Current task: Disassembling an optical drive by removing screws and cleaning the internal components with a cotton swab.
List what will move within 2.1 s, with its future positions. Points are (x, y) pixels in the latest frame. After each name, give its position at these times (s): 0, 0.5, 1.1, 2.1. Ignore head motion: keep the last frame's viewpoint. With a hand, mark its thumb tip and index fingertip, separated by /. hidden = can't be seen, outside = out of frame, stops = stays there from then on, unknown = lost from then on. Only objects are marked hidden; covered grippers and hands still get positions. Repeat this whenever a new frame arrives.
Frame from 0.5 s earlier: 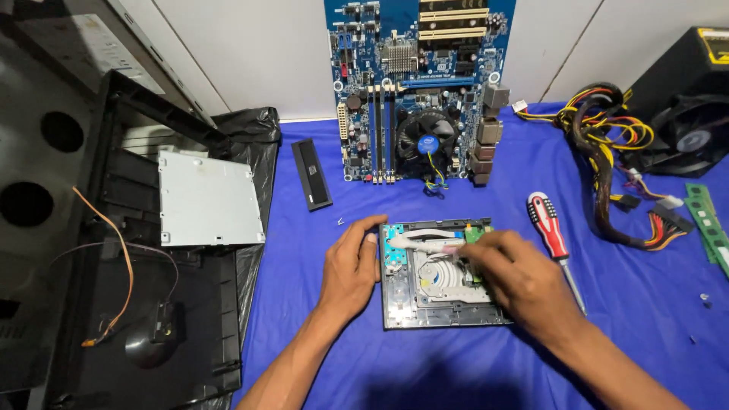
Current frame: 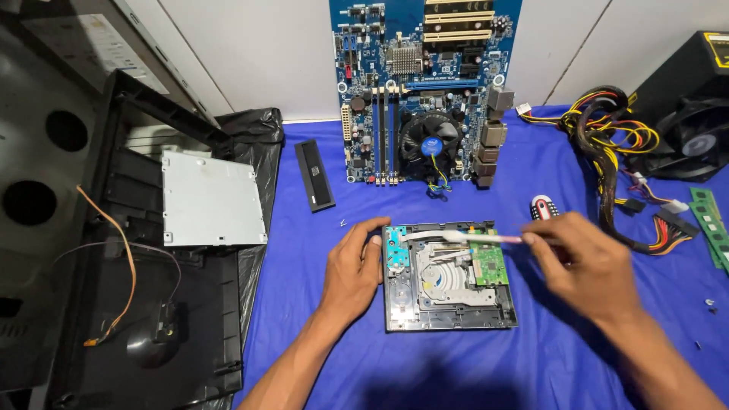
white and pink toothbrush: (508, 239) (540, 248) (521, 241) (557, 257)
right hand: (524, 239)/(527, 238) (553, 237)/(564, 247) (539, 238)/(546, 236) (584, 229)/(597, 244)

